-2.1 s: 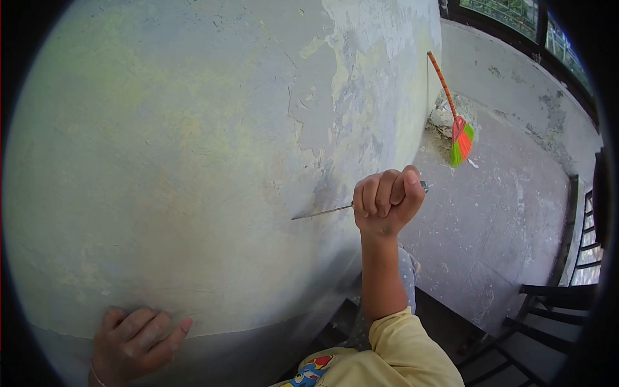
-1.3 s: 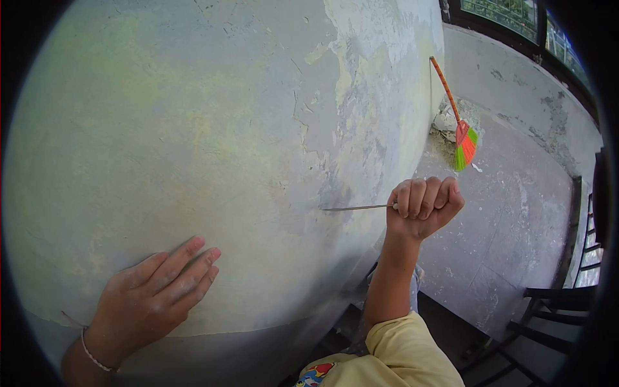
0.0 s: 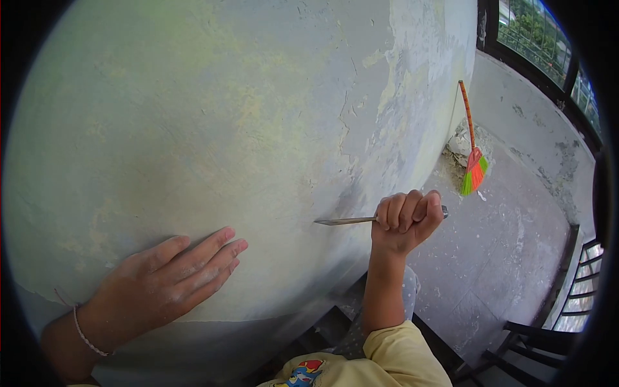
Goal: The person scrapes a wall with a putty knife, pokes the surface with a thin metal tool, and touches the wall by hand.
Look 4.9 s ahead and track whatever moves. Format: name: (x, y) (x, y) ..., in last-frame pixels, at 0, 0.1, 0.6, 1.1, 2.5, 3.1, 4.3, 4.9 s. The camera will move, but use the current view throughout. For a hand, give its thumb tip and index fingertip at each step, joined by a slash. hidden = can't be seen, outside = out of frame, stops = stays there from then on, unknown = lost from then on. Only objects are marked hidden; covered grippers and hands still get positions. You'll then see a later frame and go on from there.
metal putty knife with dark handle: (371, 220) (373, 223) (354, 224) (411, 235) (333, 242) (342, 242) (298, 278) (318, 273)
left hand: (202, 275)/(222, 263) (206, 272)/(224, 259) (204, 275)/(222, 265) (199, 269)/(217, 260) (203, 268)/(219, 261) (205, 272)/(225, 258) (167, 318)/(179, 303) (174, 320)/(184, 308)
right hand: (436, 193)/(418, 218) (444, 198)/(425, 223) (417, 195)/(401, 228) (489, 240)/(464, 254) (384, 232)/(374, 249) (389, 275)/(392, 274) (350, 293)/(338, 306) (406, 283)/(383, 311)

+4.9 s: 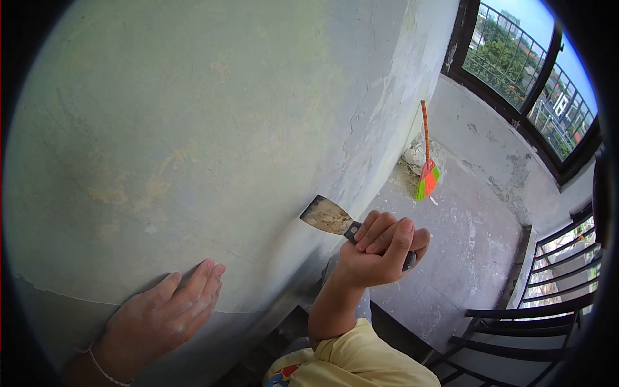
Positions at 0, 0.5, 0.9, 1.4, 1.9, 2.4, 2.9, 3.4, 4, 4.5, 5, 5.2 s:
metal putty knife with dark handle: (348, 227) (374, 251) (348, 232) (359, 242) (328, 227) (372, 255) (338, 224) (343, 233) (362, 229) (343, 214) (355, 232) (352, 268)
left hand: (195, 301)/(205, 286) (194, 299)/(203, 286) (196, 302)/(204, 281) (195, 300)/(203, 281) (190, 300)/(196, 286) (195, 301)/(199, 288) (195, 301)/(201, 288) (197, 301)/(203, 289) (200, 297)/(205, 286) (198, 304)/(207, 291) (200, 302)/(209, 290) (193, 290)/(216, 259)
right hand: (414, 224)/(400, 249) (437, 241)/(421, 269) (404, 212)/(395, 244) (416, 231)/(407, 260) (367, 203)/(364, 228) (445, 254)/(425, 281) (371, 196)/(370, 227) (397, 214)/(389, 248) (421, 201)/(415, 233) (379, 176)/(382, 204) (409, 192)/(411, 222) (372, 229)/(381, 248)

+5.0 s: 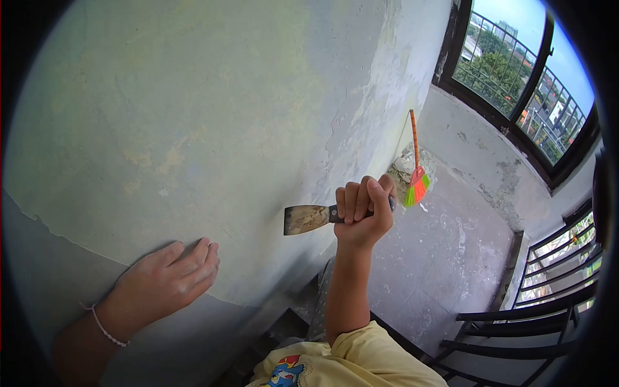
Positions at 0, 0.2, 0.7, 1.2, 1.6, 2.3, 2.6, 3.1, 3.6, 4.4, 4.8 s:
metal putty knife with dark handle: (331, 214) (330, 249) (370, 291) (365, 279) (351, 253) (308, 216) (298, 207) (320, 223) (307, 209) (329, 220) (336, 239)
left hand: (194, 271)/(202, 262) (189, 259)/(212, 229) (289, 225)/(308, 194) (254, 222)/(279, 187) (184, 226)/(210, 174) (173, 255)/(203, 221) (179, 251)/(208, 220) stops
right hand: (377, 179)/(381, 206) (347, 214)/(356, 232) (388, 256)/(393, 260) (400, 236)/(390, 241) (415, 225)/(395, 239) (344, 188)/(344, 215) (330, 176)/(333, 202) (379, 209)/(373, 238) (353, 190)/(349, 215) (383, 205)/(379, 232) (389, 238)/(378, 259)

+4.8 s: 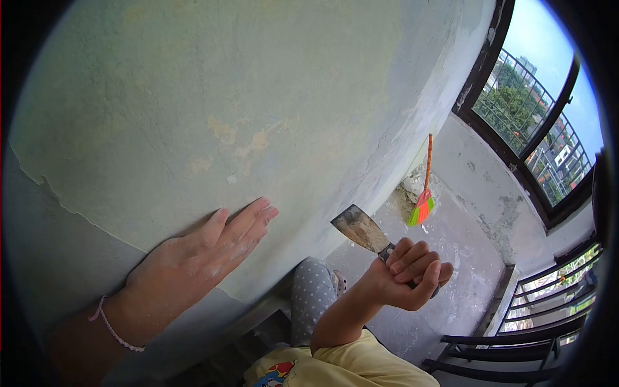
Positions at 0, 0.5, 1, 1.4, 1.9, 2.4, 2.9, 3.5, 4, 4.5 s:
metal putty knife with dark handle: (384, 250) (354, 228) (358, 229) (355, 221) (383, 240) (401, 242) (342, 322) (346, 301) (321, 294) (319, 298)
left hand: (214, 242)/(253, 222) (215, 246)/(253, 225) (214, 245)/(251, 225) (216, 243)/(254, 219) (216, 246)/(252, 223) (215, 243)/(251, 220) (238, 270)/(265, 246) (193, 348)/(183, 335) (197, 328)/(152, 330) (211, 280)/(157, 275)
right hand: (433, 254)/(419, 272) (394, 221)/(388, 243) (408, 235)/(399, 255) (397, 210)/(393, 232) (434, 244)/(420, 264) (451, 241)/(440, 261) (345, 285)/(354, 292) (346, 270)/(349, 277) (319, 262)/(323, 268) (318, 267)/(321, 273)

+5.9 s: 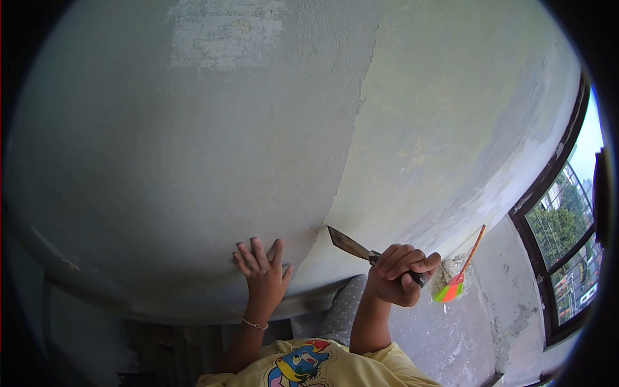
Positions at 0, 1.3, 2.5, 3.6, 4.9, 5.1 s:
metal putty knife with dark handle: (371, 256) (330, 303) (360, 251) (374, 247) (359, 253) (378, 256)
left hand: (290, 267)/(276, 239) (326, 287)/(331, 283) (191, 267)/(235, 266) (185, 264)/(234, 264) (186, 258)/(233, 260) (186, 257)/(233, 260)
right hand: (404, 276)/(416, 267) (339, 323)/(331, 306) (364, 260)/(365, 252) (373, 255)/(380, 249) (358, 261)/(365, 255) (376, 262)/(383, 257)

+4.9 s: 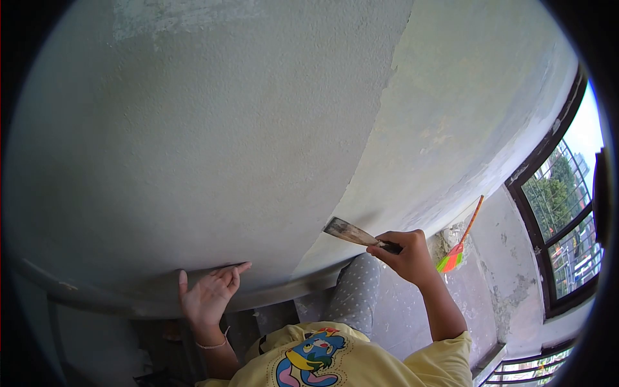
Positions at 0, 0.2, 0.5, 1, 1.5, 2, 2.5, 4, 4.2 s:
metal putty knife with dark handle: (370, 241) (390, 241) (366, 238) (365, 237) (365, 236) (364, 241) (373, 234) (373, 240) (367, 233)
right hand: (371, 250)/(377, 243) (388, 249)/(394, 243) (370, 245)/(376, 240) (370, 241)/(377, 238) (369, 242)/(375, 239) (368, 246)/(375, 243) (374, 240)/(380, 239) (375, 243)/(379, 242) (371, 237)/(377, 234)

